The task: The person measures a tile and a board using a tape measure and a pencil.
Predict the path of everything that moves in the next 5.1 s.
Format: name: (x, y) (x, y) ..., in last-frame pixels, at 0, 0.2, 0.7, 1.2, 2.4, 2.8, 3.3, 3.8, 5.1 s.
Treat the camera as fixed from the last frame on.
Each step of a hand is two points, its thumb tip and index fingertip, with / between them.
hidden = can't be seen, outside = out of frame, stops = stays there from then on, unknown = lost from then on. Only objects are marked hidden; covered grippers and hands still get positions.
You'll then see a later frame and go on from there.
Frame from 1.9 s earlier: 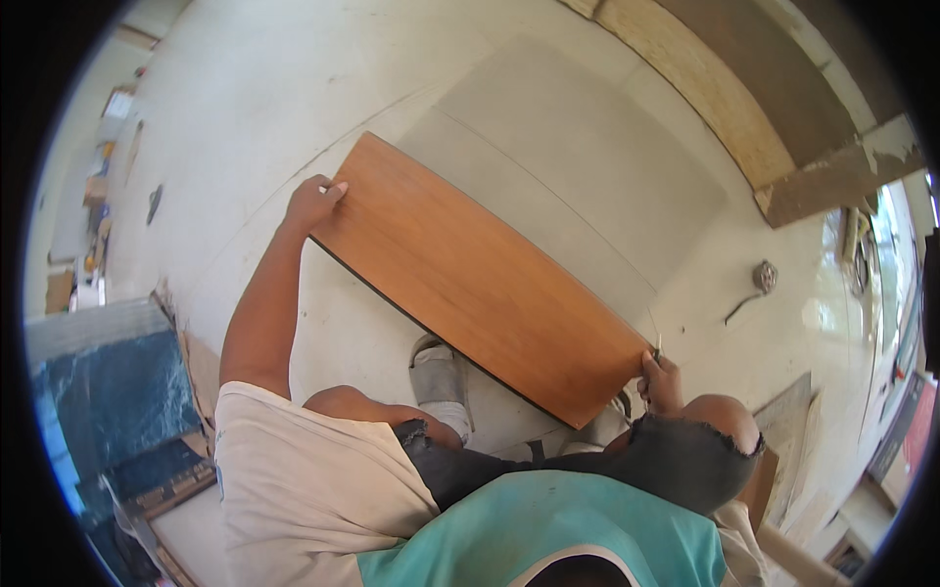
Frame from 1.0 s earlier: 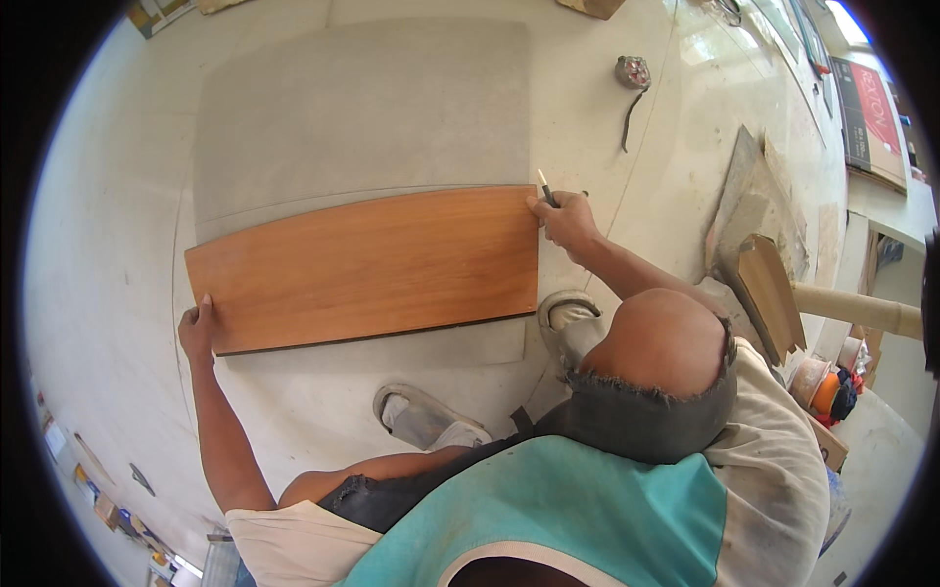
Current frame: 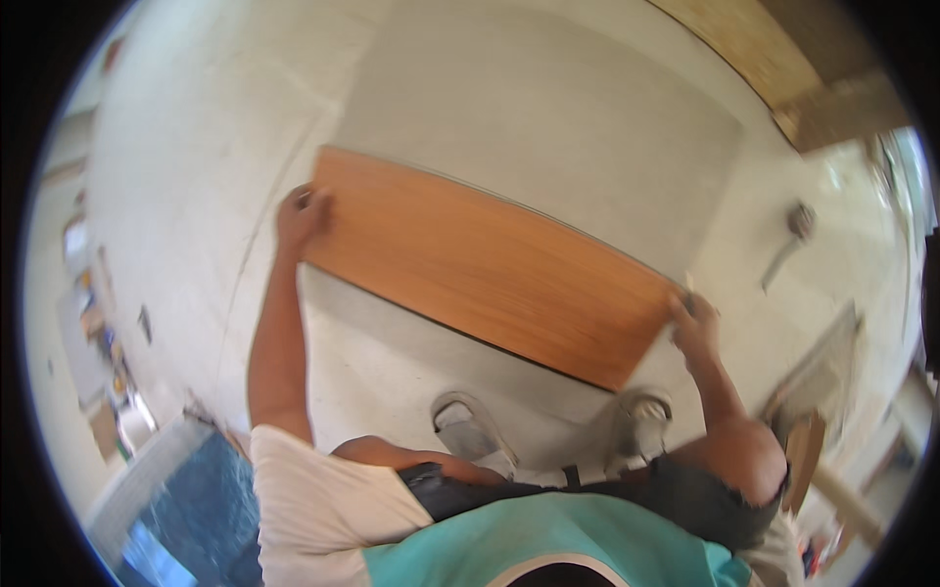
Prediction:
wood-grain plank: (485, 269) (479, 264) (480, 258) (482, 256) (480, 244) stops
dark pencil with pale tip: (690, 295) (682, 297) (687, 296) (686, 297) (689, 244) (332, 119) (319, 126) (323, 125) hidden
tape measure with strap: (801, 220) (801, 220) (801, 220) (801, 220) (801, 220) (801, 220) (801, 220) (801, 220) (786, 199)
left hand: (322, 195)/(311, 192) (332, 188)/(312, 187) (336, 183)/(311, 182) (335, 183)/(307, 180) (414, 209)/(359, 175) (419, 209)/(365, 175) (423, 208)/(366, 175) (423, 204)/(366, 171) (447, 281)/(399, 232)
right hand: (670, 299)/(671, 304) (671, 298)/(670, 304) (674, 296)/(674, 299) (674, 296)/(673, 301) (695, 203)/(696, 222) (360, 113)/(377, 122) (334, 122)/(345, 127) (341, 117)/(355, 124) (770, 203)/(794, 193)

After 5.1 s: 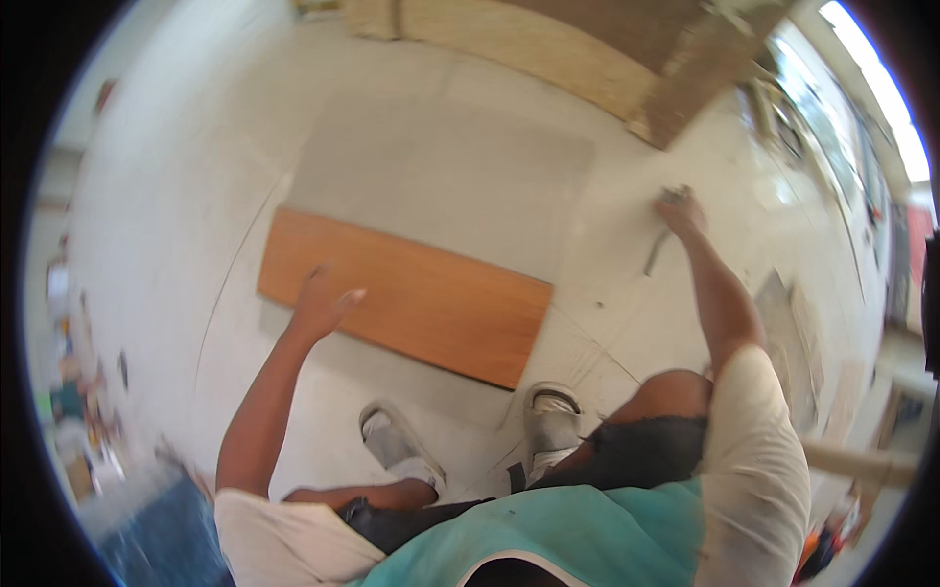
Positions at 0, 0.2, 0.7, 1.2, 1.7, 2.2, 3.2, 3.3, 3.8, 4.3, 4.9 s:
wood-grain plank: (404, 293) (404, 293) (404, 293) (404, 293) (404, 293) (409, 286) (528, 126) (614, 112) (769, 312) (787, 237) (767, 240)
tape measure with strap: (676, 197) (618, 189) (510, 224) (650, 149) (649, 160) stops
left hand: (366, 291)/(335, 258) (425, 267)/(397, 242) (429, 299)/(397, 278) (342, 367)/(328, 363) (395, 330)/(392, 342) (416, 335)/(418, 348) (433, 286)/(429, 279) (432, 300)/(425, 293) (313, 335)/(302, 330) (287, 366)/(277, 364) (280, 381)/(271, 381)
right hand: (659, 204)/(686, 191) (603, 204)/(621, 171) (512, 241)/(516, 193) (643, 150)/(663, 132) (500, 250)/(510, 244) (478, 272)/(503, 263) (661, 167)/(663, 199) (737, 208)/(732, 230) (770, 381)/(756, 383) (809, 288)/(797, 284) (789, 290)/(783, 286)

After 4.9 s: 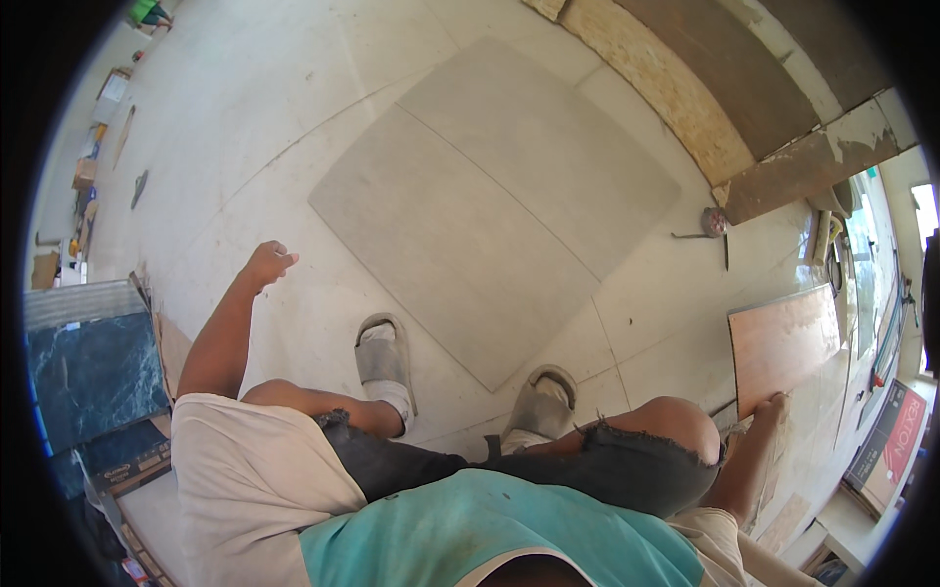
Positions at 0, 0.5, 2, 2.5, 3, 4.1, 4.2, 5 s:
wood-grain plank: (786, 342) (781, 350) (752, 315) stops
left hand: (304, 253)/(293, 250) (317, 246)/(305, 243) (327, 227)/(319, 226) (333, 210)/(323, 208) (338, 199)/(326, 187) (356, 170)/(342, 166) (356, 169)/(342, 168) (355, 160)/(340, 169)
right hand: (786, 396)/(781, 390) (773, 396)/(767, 392) (690, 335)/(684, 336) (599, 321)/(595, 325) (588, 314)/(584, 320) (593, 311)/(590, 316) stops

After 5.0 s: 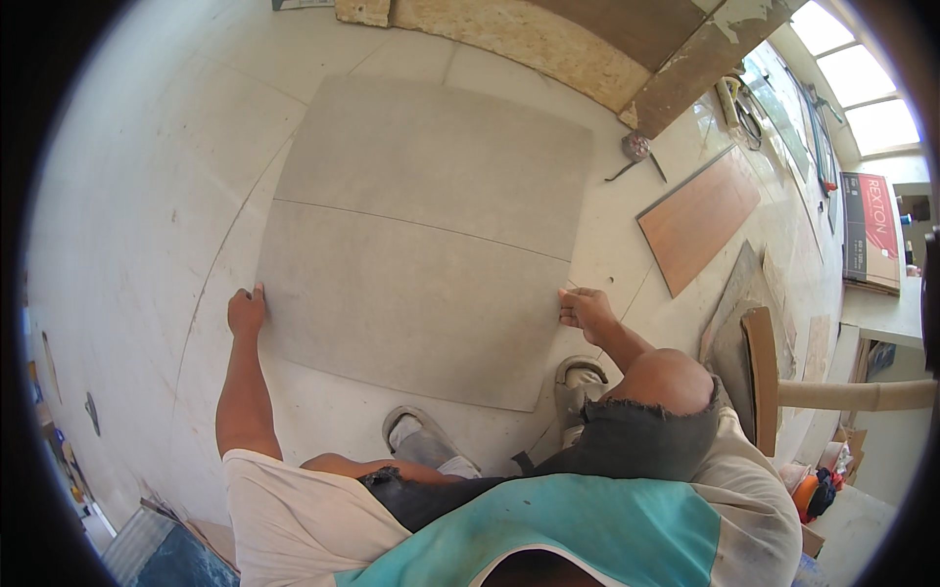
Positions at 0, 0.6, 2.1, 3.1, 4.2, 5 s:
tape measure with strap: (634, 147) (634, 147) (634, 147) (634, 147) (621, 144) (584, 242)
left hand: (258, 284)/(250, 302) (257, 280)/(248, 297) (412, 175)/(389, 161) (297, 372)/(286, 369) (428, 302)/(405, 286) (597, 234)/(582, 238)
right hand: (559, 291)/(560, 298) (557, 290)/(560, 299) (604, 306)/(619, 291) (555, 222)/(553, 213) (610, 153)/(626, 137) (597, 230)/(582, 235)

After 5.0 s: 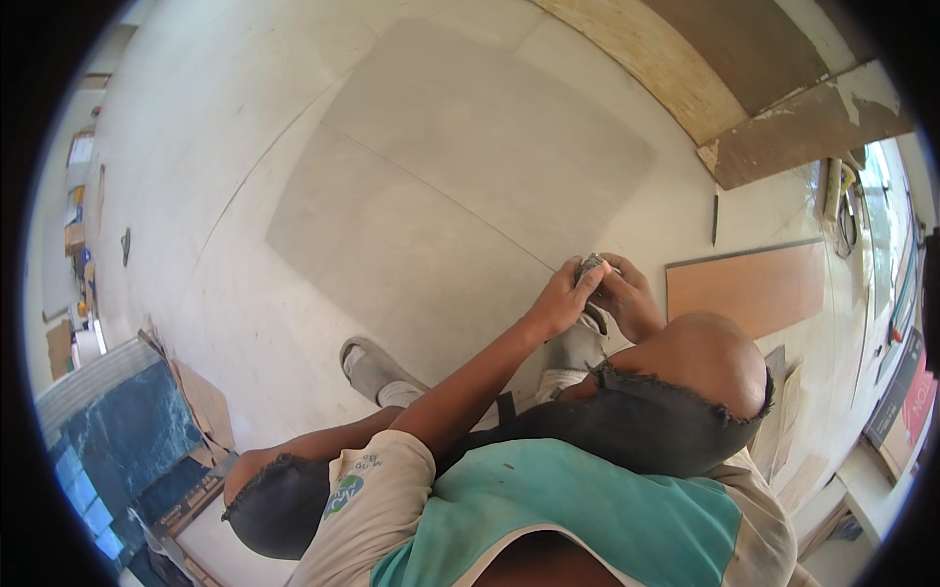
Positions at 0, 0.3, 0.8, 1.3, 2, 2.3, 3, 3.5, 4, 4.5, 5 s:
left hand: (602, 268)/(595, 263) (598, 262)/(586, 263) (610, 284)/(588, 265) (598, 297)/(586, 256) (585, 292)/(569, 261) (592, 282)/(569, 244) (592, 281)/(581, 241) (586, 294)/(586, 247) stops
right hand: (608, 263)/(596, 260) (608, 255)/(590, 257) (606, 260)/(592, 258) (596, 265)/(591, 265) (657, 178)/(653, 186) (660, 159)/(658, 168) (652, 155)/(653, 164) (651, 153)/(656, 164) (674, 173)/(682, 185) (699, 224)/(713, 231) (712, 229)/(720, 235)

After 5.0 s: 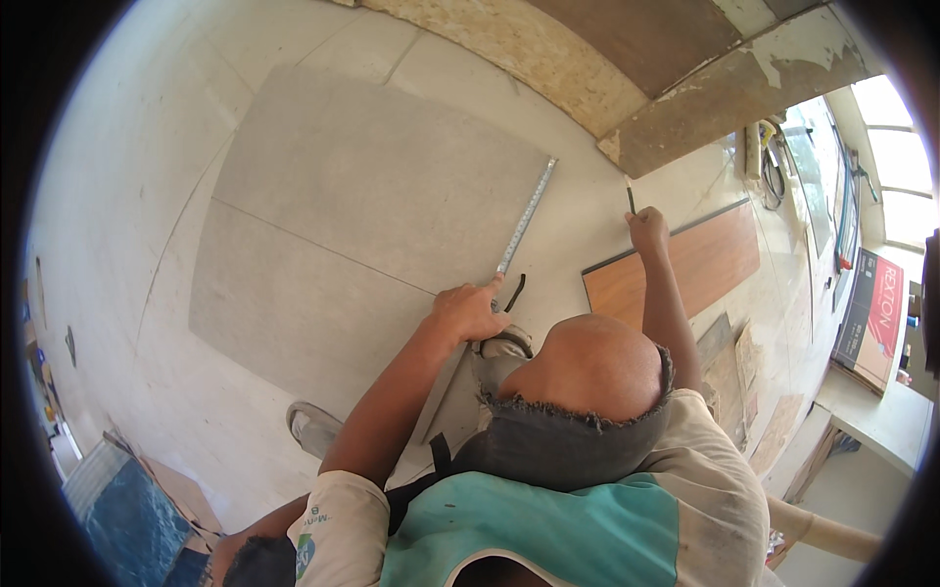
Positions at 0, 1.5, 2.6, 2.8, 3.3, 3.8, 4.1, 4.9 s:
dark pencil with pale tip: (632, 201) (549, 141) (554, 130) (574, 130) (559, 136) (546, 144) stops
right hand: (626, 217)/(636, 221) (537, 162)/(551, 153) (540, 155)/(551, 150) (553, 150)/(563, 148) (543, 158)/(553, 153) (537, 163)/(549, 157) stops

